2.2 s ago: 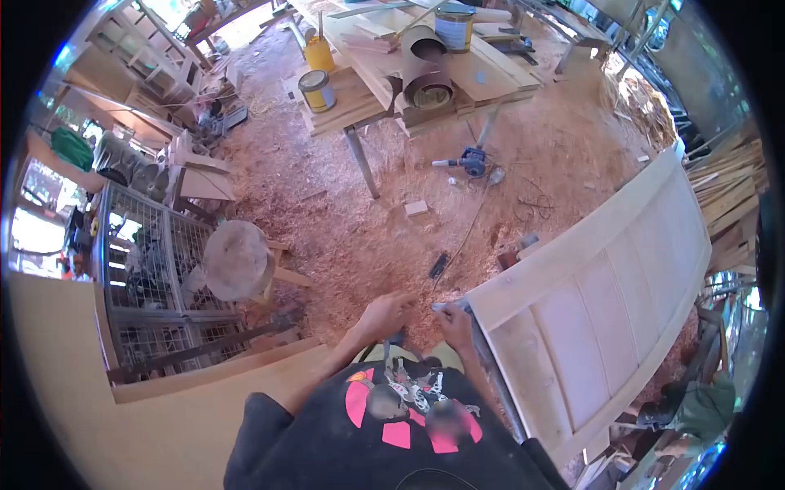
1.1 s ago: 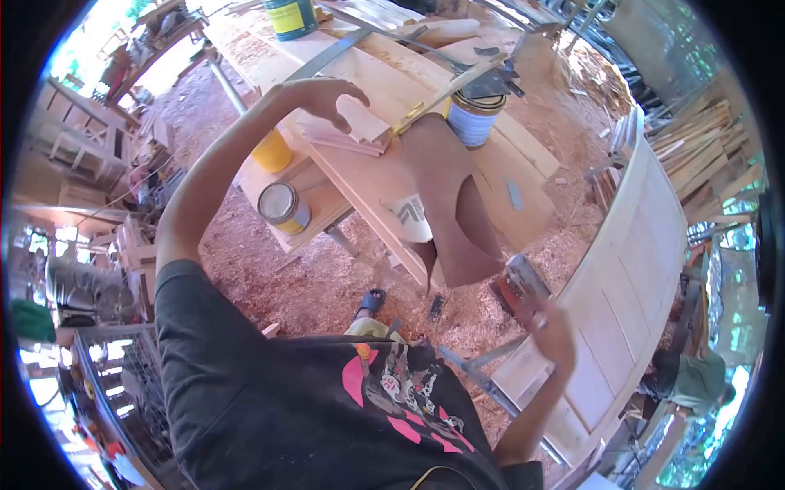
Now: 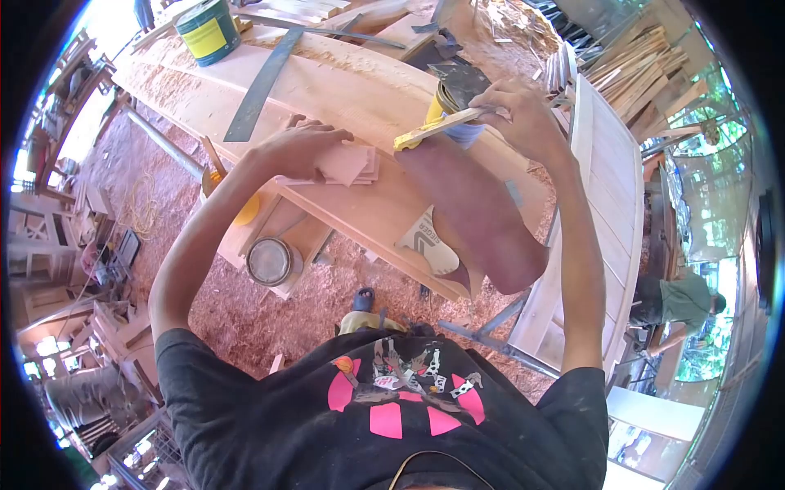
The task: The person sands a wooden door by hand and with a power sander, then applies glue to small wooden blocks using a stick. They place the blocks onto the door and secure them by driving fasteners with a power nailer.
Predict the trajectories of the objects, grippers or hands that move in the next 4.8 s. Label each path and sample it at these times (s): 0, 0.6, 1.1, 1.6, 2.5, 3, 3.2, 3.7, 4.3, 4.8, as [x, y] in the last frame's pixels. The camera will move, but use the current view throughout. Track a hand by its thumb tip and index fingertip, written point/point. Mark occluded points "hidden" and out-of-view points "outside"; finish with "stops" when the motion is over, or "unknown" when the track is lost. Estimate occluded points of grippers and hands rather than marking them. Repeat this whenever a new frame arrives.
stack of small wooden blocks: [336, 162] [323, 159] [323, 159] [323, 159] [323, 159] [323, 160] [323, 161] [328, 170] [338, 192] [286, 222]
long wooden stick with yellow tip: [451, 121] [458, 121] [447, 152] [443, 169] [463, 83] [483, 97] stops
curled roll of maroon sandpaper: [472, 211] [472, 211] [468, 217] [455, 220] [469, 216] stops
left hand: [318, 183]/[348, 138] [410, 237]/[393, 214] [441, 193]/[420, 184] [450, 191]/[416, 182] [358, 187]/[350, 137] [313, 156]/[320, 130] [310, 168]/[315, 139] [310, 194]/[328, 156] [321, 219]/[328, 163] [287, 259]/[282, 232]
right hand: [484, 117]/[480, 104] [498, 142]/[495, 137] [481, 175]/[485, 163] [470, 196]/[473, 184] [486, 105]/[492, 99] [415, 240]/[412, 221] [381, 303]/[376, 287] [394, 315]/[391, 301] [391, 320]/[387, 306] [379, 313]/[397, 260]

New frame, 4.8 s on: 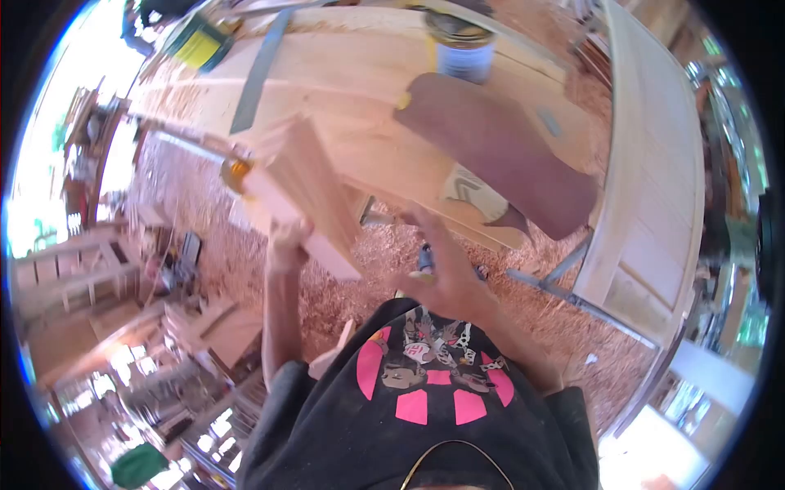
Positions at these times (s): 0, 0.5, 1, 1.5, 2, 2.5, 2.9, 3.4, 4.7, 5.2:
stack of small wooden blocks: [303, 194] [436, 261] [642, 279] [609, 271] [621, 282] [617, 277] [625, 277] [625, 278] [656, 293] [661, 308]
yellow glue tub with applicator stick: [237, 174] [237, 174] [237, 174] [237, 174] [237, 174] [237, 174] [237, 174] hidden [654, 295] [667, 264]
left hand: [310, 229]/[303, 204] [427, 295]/[426, 271] [634, 319]/[629, 280] [569, 305]/[569, 289] [356, 273]/[340, 265] [261, 187]/[208, 185] [419, 176]/[352, 156] [545, 262]/[522, 235] [657, 310]/[663, 282] [666, 272]/[667, 250]
right hand: [393, 274]/[409, 213] [493, 335]/[526, 261] [627, 301]/[639, 289] [599, 279]/[615, 279] [610, 285]/[631, 284] [605, 285]/[629, 284] [613, 287]/[631, 288] [614, 288]/[629, 286] [648, 303]/[658, 300] [657, 317]/[668, 308]

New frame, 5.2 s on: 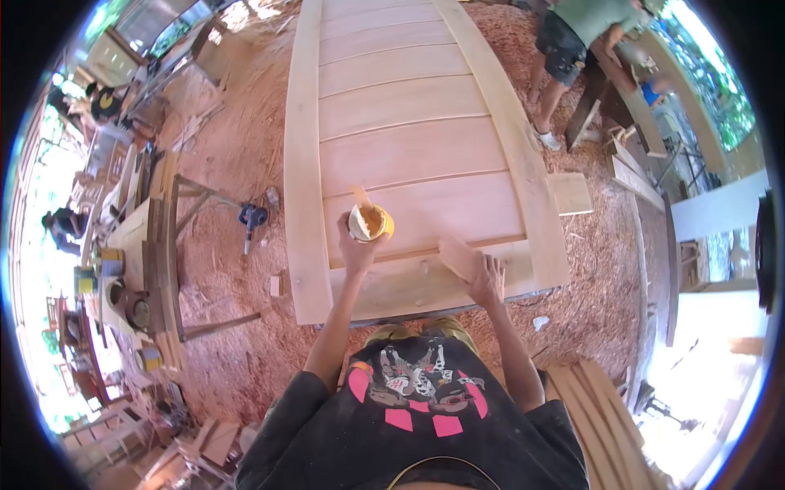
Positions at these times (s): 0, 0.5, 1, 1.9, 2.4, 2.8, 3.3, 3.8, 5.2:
blue corded electric blower: [251, 218] [251, 218] [251, 218] [251, 218] [251, 218] [251, 218] [251, 218] [251, 218] [242, 191]
left hand: [384, 232]/[352, 211] [387, 244]/[365, 224] [364, 257]/[336, 235] [364, 261]/[337, 243] [362, 273]/[352, 252] [260, 292]/[259, 290] [234, 251]/[236, 253] [240, 212]/[244, 215] [234, 186]/[228, 197]
right hand: [465, 277]/[480, 252] [464, 277]/[476, 248] [469, 164]/[486, 149] [422, 189]/[422, 174] [403, 274]/[400, 263] [344, 266]/[352, 257] [348, 265]/[356, 261] [327, 230]/[336, 230] [302, 160]/[313, 166]

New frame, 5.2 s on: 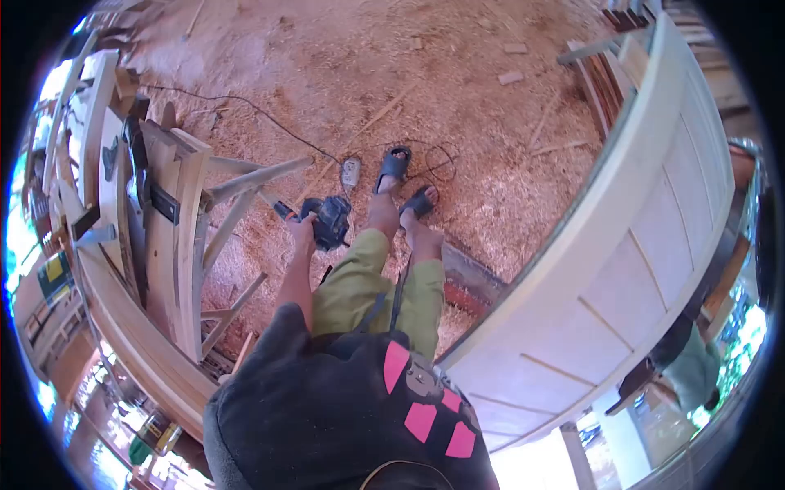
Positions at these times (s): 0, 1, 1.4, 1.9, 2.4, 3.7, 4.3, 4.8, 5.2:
blue corded electric blower: [324, 222] [321, 254] [354, 299] [407, 254] [419, 222] [413, 221] [412, 221] [410, 221] [414, 291]
left hand: [315, 215]/[296, 212] [312, 253]/[302, 256] [345, 301]/[347, 314] [403, 259]/[411, 271] [416, 220]/[422, 232] [404, 219]/[412, 226] [401, 217]/[410, 226] [392, 229]/[409, 232] [401, 314]/[400, 289]
right hand: [447, 377]/[450, 378] [386, 238]/[389, 221] [391, 135]/[393, 131] [391, 174]/[392, 170] [395, 187]/[396, 180] [338, 186]/[335, 183] [342, 190]/[333, 187] [410, 202]/[397, 208] [396, 305]/[391, 291]

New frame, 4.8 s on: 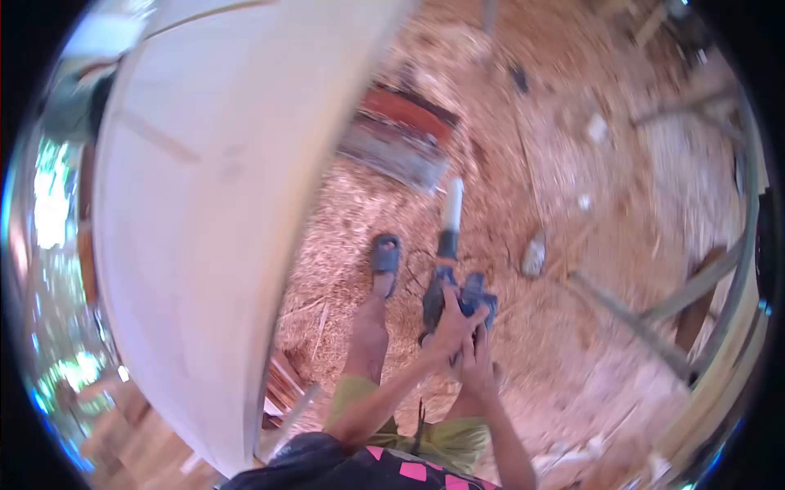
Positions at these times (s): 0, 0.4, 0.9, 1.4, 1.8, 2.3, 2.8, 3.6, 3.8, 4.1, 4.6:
blue corded electric blower: [456, 303] outside outside [111, 428] [71, 346] [61, 137] [94, 326] [120, 417] [120, 426] [81, 398] hidden
left hand: [483, 305]/[457, 288] outside [201, 321]/[189, 309] [152, 303]/[141, 310] [130, 251]/[122, 261] [125, 184]/[117, 181] [131, 261]/[118, 247] [186, 401]/[181, 406] [219, 433]/[216, 432] [222, 427]/[217, 420] [219, 318]/[194, 274]
right hand: [457, 345]/[475, 325] outside outside [91, 420]/[98, 412] [62, 348]/[65, 327] unknown

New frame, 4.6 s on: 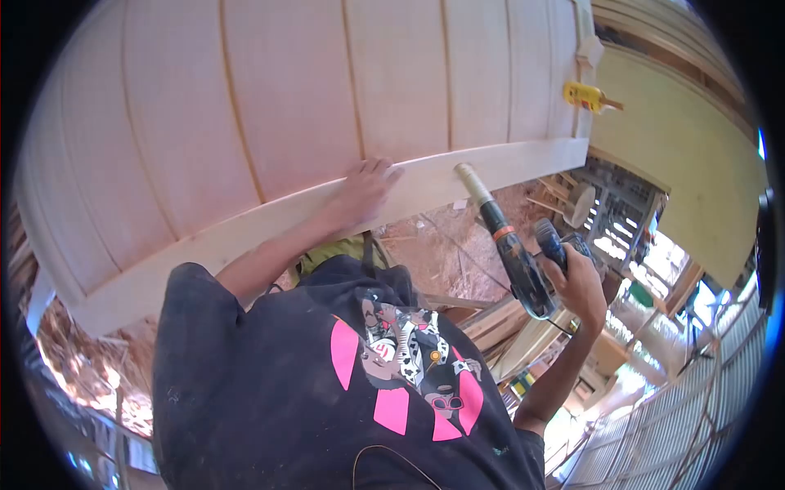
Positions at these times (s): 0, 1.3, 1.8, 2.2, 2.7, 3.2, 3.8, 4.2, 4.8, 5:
blue corded electric blower: [542, 267] [407, 274] [370, 207] [460, 277] [440, 309] [362, 297] [456, 272] [504, 322] [436, 320] [429, 318]
left hand: [382, 195]/[397, 167] [175, 172]/[159, 148] [128, 241]/[110, 250] [284, 154]/[274, 124] [327, 170]/[333, 149] [149, 280]/[132, 296] [278, 223]/[258, 195] [392, 190]/[418, 159] [420, 174]/[446, 154] [415, 171]/[442, 153]
right hand: [544, 262]/[557, 260] [422, 288]/[430, 264] [355, 251]/[375, 226] [442, 286]/[452, 280] [446, 313]/[453, 298] [378, 310]/[374, 287] [453, 293]/[464, 275] [508, 319]/[510, 322] [446, 324]/[447, 310] [439, 322]/[440, 310]

